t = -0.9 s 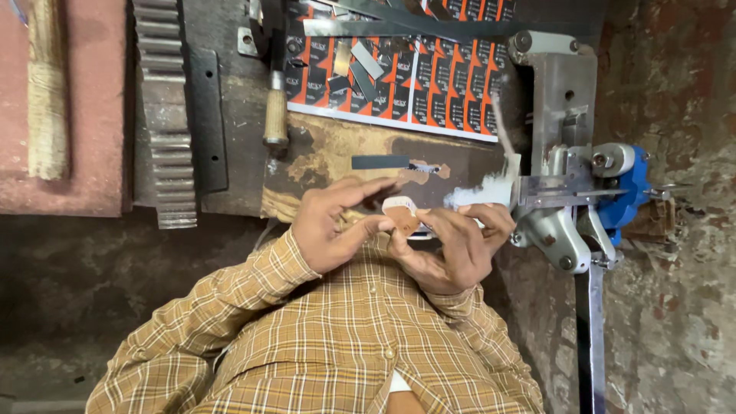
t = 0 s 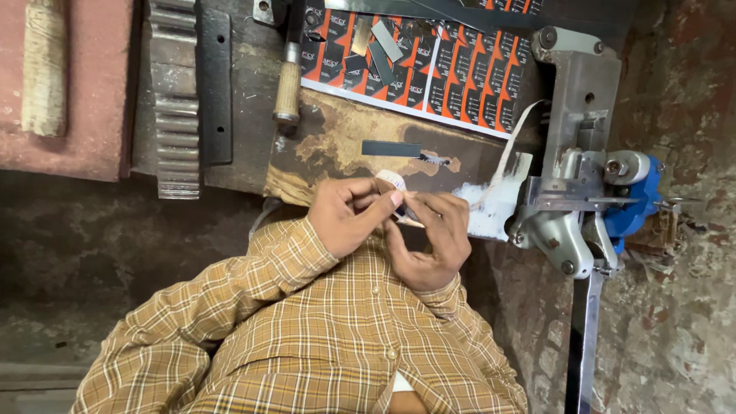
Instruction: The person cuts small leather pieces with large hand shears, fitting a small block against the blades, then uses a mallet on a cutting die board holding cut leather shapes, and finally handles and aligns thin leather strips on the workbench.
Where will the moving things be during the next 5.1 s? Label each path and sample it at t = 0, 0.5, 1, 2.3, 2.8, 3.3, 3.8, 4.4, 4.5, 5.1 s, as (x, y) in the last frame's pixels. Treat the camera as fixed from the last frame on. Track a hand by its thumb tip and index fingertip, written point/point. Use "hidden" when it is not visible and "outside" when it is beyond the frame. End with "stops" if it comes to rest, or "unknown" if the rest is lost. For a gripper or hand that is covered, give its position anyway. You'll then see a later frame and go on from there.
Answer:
small tan block: (386, 189) (395, 187) (393, 183) (415, 100) stops
long white and blue paper strip: (393, 181) (402, 183) (399, 180) (423, 120) (315, 202) (403, 163) (432, 175) (416, 155) (413, 156) (404, 161)
short dark metal strip: (391, 148) (391, 148) (391, 148) hidden (385, 147) (413, 116) (456, 163) (443, 160) (438, 159) (422, 169)
left hand: (394, 198)/(400, 200) (401, 204)/(403, 197) (396, 195)/(399, 188) (412, 130)/(418, 123) (257, 225)/(270, 216) (413, 211)/(424, 187) (429, 175)/(437, 167) (406, 154)/(404, 145) (403, 154)/(401, 147) (393, 160)/(395, 148)
right hand: (393, 220)/(410, 200) (415, 197)/(414, 188) (412, 191)/(411, 187) (422, 134)/(420, 134) (396, 145)/(394, 131) (393, 125)/(397, 106) (477, 163)/(474, 148) (471, 179)/(466, 153) (465, 166)/(461, 154) (456, 164)/(454, 156)

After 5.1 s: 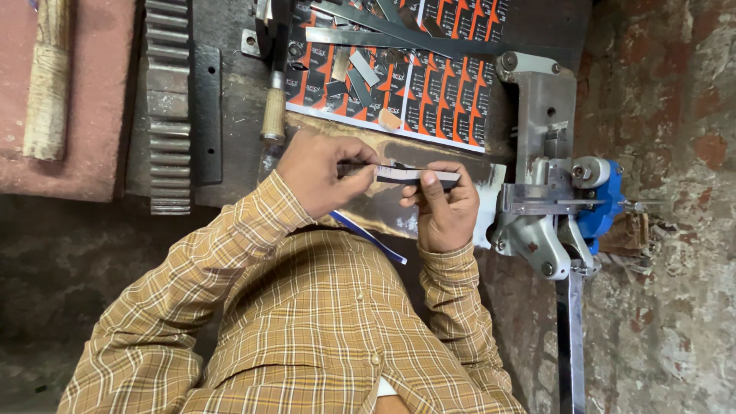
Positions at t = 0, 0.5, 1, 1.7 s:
left hand: (371, 170)/(373, 161) (375, 176)/(376, 164) (366, 178)/(367, 167) (377, 185)/(376, 175)

